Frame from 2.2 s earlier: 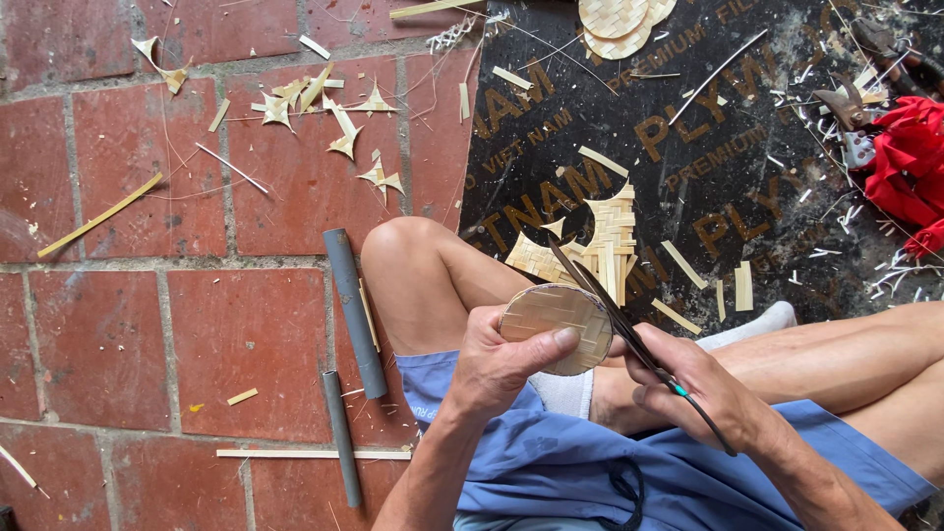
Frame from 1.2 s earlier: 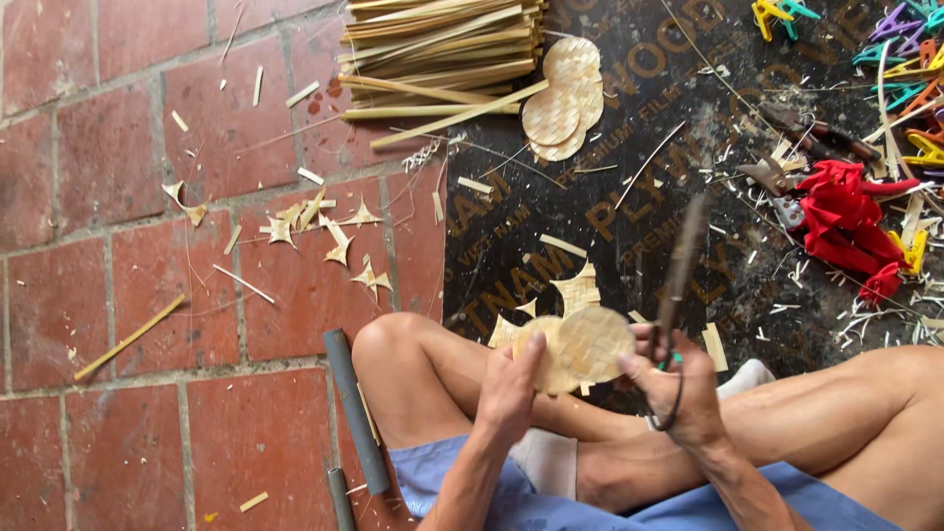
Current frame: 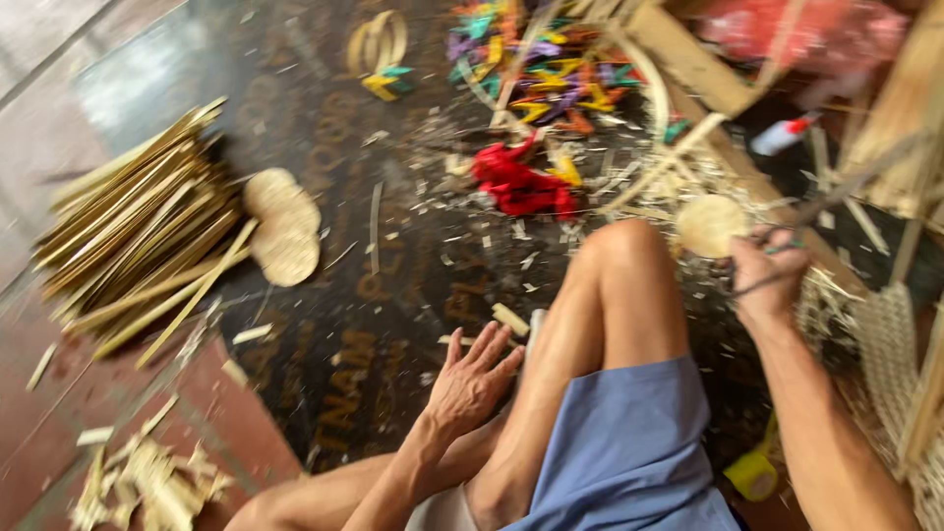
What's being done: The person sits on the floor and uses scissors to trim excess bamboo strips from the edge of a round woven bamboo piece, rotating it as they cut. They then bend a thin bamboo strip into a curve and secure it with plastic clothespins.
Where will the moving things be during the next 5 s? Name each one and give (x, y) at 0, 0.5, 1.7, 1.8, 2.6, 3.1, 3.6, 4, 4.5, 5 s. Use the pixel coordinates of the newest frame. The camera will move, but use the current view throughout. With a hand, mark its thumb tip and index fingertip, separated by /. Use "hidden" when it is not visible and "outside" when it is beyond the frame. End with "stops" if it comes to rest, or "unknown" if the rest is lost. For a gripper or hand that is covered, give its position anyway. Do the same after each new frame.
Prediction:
large metal scissors: (808, 215) (755, 230) (804, 298) (813, 284) hidden hidden hidden hidden hidden hidden
round woven bamboo disc: (712, 226) (720, 253) (790, 235) (790, 235) (790, 235) (790, 235) (790, 235) (790, 235) (790, 235) hidden
long bamboo strip: (661, 162) (661, 162) (661, 162) (661, 162) (661, 162) (661, 162) (652, 91) (644, 110) (680, 90) (648, 172)
left hand: (511, 373)/(523, 336) (321, 374)/(324, 327) (420, 366)/(414, 329) (497, 366)/(491, 316) (252, 437)/(224, 401) unknown
right hand: (731, 228)/(745, 229) (732, 254)/(751, 252) (769, 294)/(797, 327) (770, 303)/(801, 337) (692, 132)/(692, 141) (702, 141)/(702, 150) (627, 91)/(638, 90) (634, 89)/(636, 89) (659, 81)/(665, 77) (488, 188)/(487, 177)

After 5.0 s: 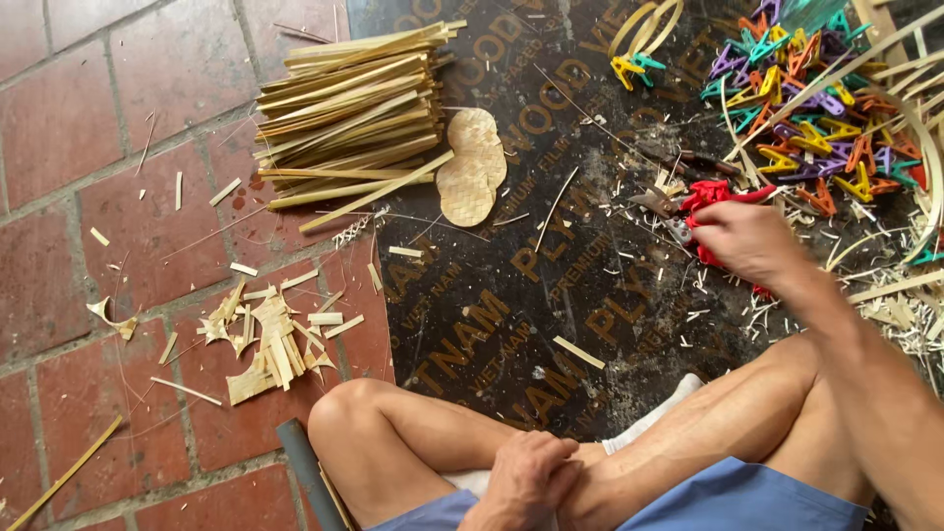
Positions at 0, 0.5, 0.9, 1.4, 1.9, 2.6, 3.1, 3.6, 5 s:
bamboo strip ring: (658, 25) (658, 25) (669, 19) (531, 285) (517, 370) (542, 422) (556, 447) (545, 419) (575, 304)
teal plastic clothespin: (647, 68) (647, 68) (655, 61) (573, 304) (548, 374) (626, 319) (628, 335) stops
left hand: (572, 469)/(569, 452) (462, 357)/(465, 350) (472, 354)/(475, 346) (499, 348)/(489, 323) (527, 402)/(522, 403) (500, 415)/(518, 427) (537, 411)/(543, 412) (525, 391)/(520, 376) (516, 328)/(528, 316)
right hand: (686, 223)/(685, 209) (646, 84)/(646, 78) (663, 29)/(664, 63) (581, 309)/(560, 312) (562, 387)/(539, 378) (604, 331)/(601, 306) (557, 412)/(557, 403) (601, 387)/(581, 415) (600, 296)/(591, 305)

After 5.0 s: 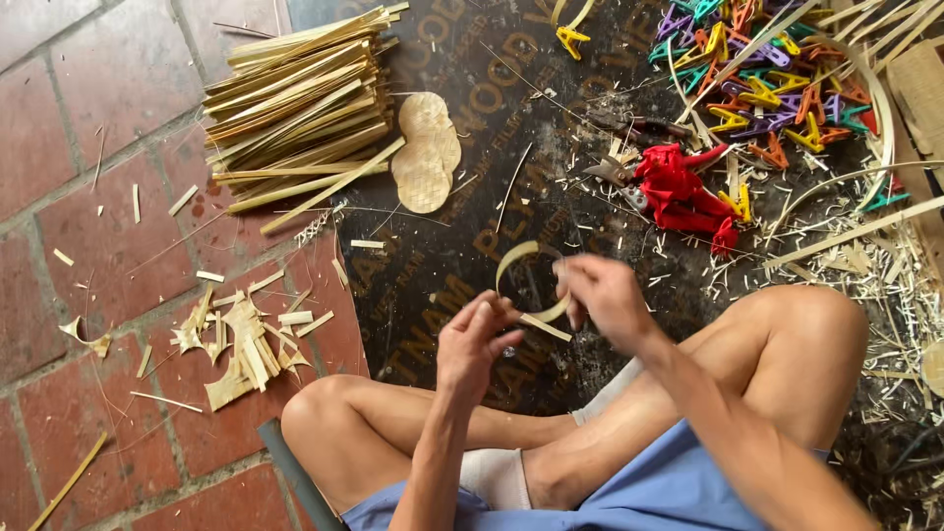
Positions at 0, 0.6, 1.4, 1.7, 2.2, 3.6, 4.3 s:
bamboo strip ring: (534, 280) (533, 183) stops
bamboo strip ring: (572, 10) outside (534, 319) (538, 337) (535, 326) (518, 357) (534, 379)
yellow plastic clothespin: (571, 41) (565, 40) (580, 338) (613, 274) (643, 315) (646, 310) (570, 426)
left hand: (485, 309)/(497, 297) (491, 306)/(494, 300) (524, 354)/(523, 351) (499, 361)/(515, 368) (535, 369)/(542, 374) (508, 402)/(500, 385) (540, 435)/(536, 415)
right hand: (562, 270)/(555, 280) (570, 16)/(569, 27) (605, 341)/(584, 338) (609, 287)/(619, 263) (581, 349)/(572, 337) (652, 323)/(661, 297) (587, 457)/(574, 407)

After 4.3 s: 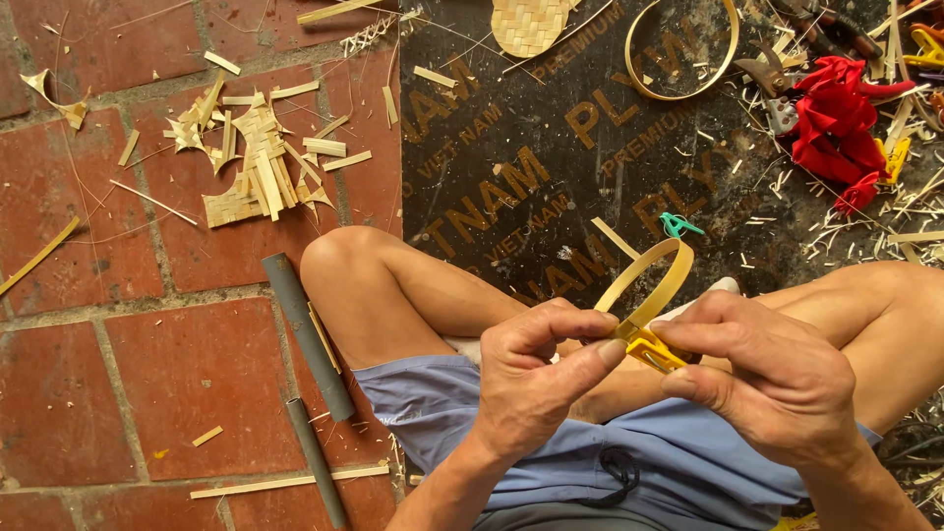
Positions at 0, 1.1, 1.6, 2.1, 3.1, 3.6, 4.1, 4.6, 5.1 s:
bamboo strip ring: (646, 288) (646, 301) (619, 294) (613, 296) (661, 330) (615, 363) (629, 360) (642, 323) (632, 318)
yellow plastic clothespin: (651, 348) (657, 374) (638, 370) (626, 374) (631, 398) (635, 435) (643, 441) (653, 405) (646, 374)
left hand: (612, 348)/(612, 326) (619, 378)/(617, 349) (603, 369)/(601, 345) (604, 376)/(593, 356) (601, 367)/(599, 342) (608, 412)/(608, 385) (614, 413)/(620, 379) (602, 389)/(595, 369) (607, 382)/(600, 328)
right hand: (667, 384)/(669, 329) (667, 413)/(672, 358) (649, 405)/(651, 349) (634, 414)/(642, 353) (672, 408)/(704, 341) (638, 406)/(634, 368) (644, 410)/(652, 368) (673, 431)/(697, 348) (640, 399)/(646, 347)

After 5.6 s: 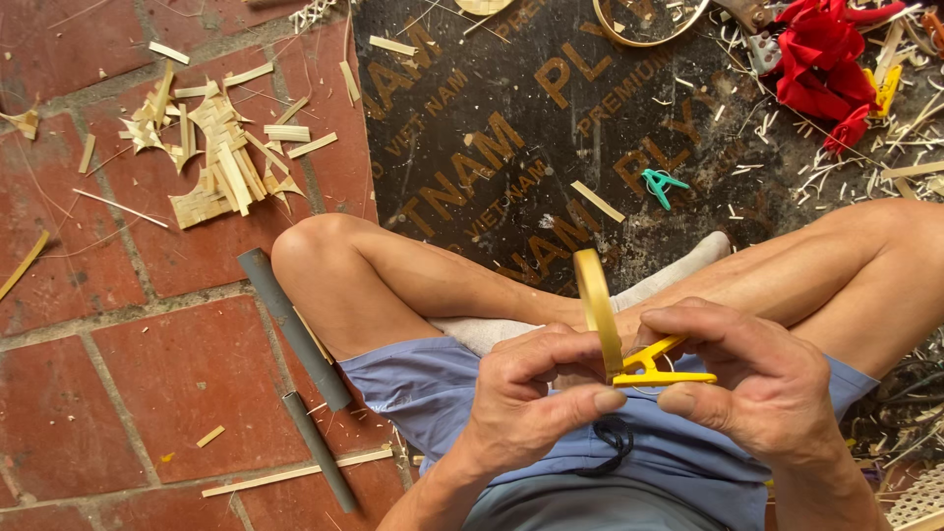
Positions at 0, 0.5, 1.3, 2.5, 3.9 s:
bamboo strip ring: (597, 313) (603, 298) (535, 327) (512, 344) (538, 402)
teal plastic clothespin: (661, 186) (661, 186) (661, 186) (663, 185) (480, 344)
yellow plastic clothespin: (661, 366) (664, 358) (574, 359) (537, 392) (564, 408)
left hand: (611, 402)/(613, 354) (618, 389)/(615, 352) (530, 369)/(530, 373) (504, 385)/(501, 379) (498, 372)/(519, 391)
right hand: (664, 401)/(657, 314) (687, 395)/(683, 317) (595, 372)/(577, 349) (677, 214)/(700, 179) (551, 371)/(532, 348)

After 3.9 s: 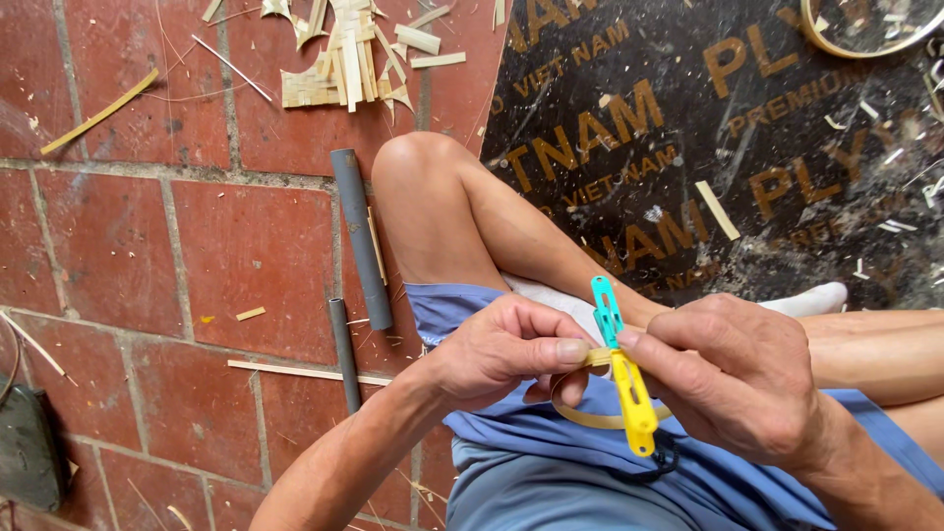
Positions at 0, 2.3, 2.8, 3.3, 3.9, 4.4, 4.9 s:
bamboo strip ring: (608, 388) (821, 297) (787, 297) (776, 300) (751, 274) (725, 234) (754, 222)
teal plastic clothespin: (606, 311) (859, 338) (807, 326) (791, 314) (753, 283) (724, 216) (762, 211)
yellow plastic clothespin: (634, 403) (862, 376) (835, 372) (824, 372) (807, 332) (762, 225) (780, 189)
left hand: (572, 346)/(584, 371) (759, 360)/(747, 294) (735, 359)/(723, 292) (731, 354)/(720, 297) (695, 306)/(687, 262) (666, 215)/(662, 215) (690, 207)/(687, 218)
right hand: (631, 363)/(627, 334) outside (921, 465)/outside (918, 469)/outside outside outside outside

